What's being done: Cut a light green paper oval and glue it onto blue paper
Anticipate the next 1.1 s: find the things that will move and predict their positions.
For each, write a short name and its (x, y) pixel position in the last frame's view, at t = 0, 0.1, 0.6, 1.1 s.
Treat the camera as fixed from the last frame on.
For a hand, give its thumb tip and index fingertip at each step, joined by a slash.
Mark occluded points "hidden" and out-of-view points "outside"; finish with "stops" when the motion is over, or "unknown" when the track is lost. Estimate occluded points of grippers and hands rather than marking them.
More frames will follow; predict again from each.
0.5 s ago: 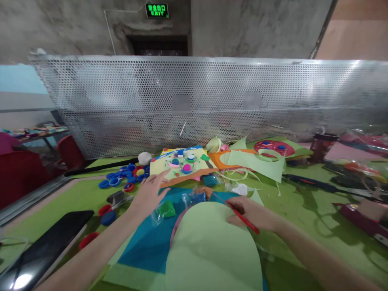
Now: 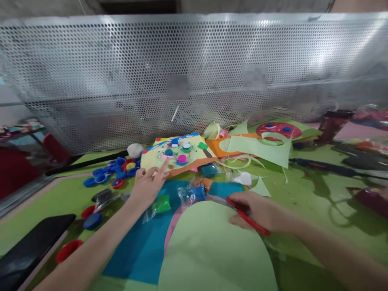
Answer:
left hand: (166, 178)/(166, 169) (165, 178)/(165, 168) (162, 178)/(162, 159) (164, 178)/(164, 167)

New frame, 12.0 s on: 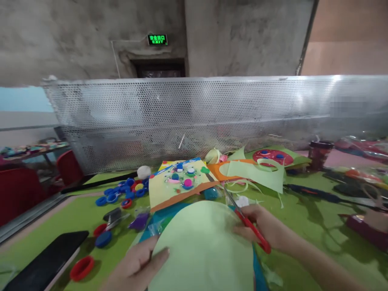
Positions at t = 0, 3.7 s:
light green paper oval: (203, 249) (197, 257)
right hand: (231, 231)/(248, 232) (229, 226)/(237, 221)

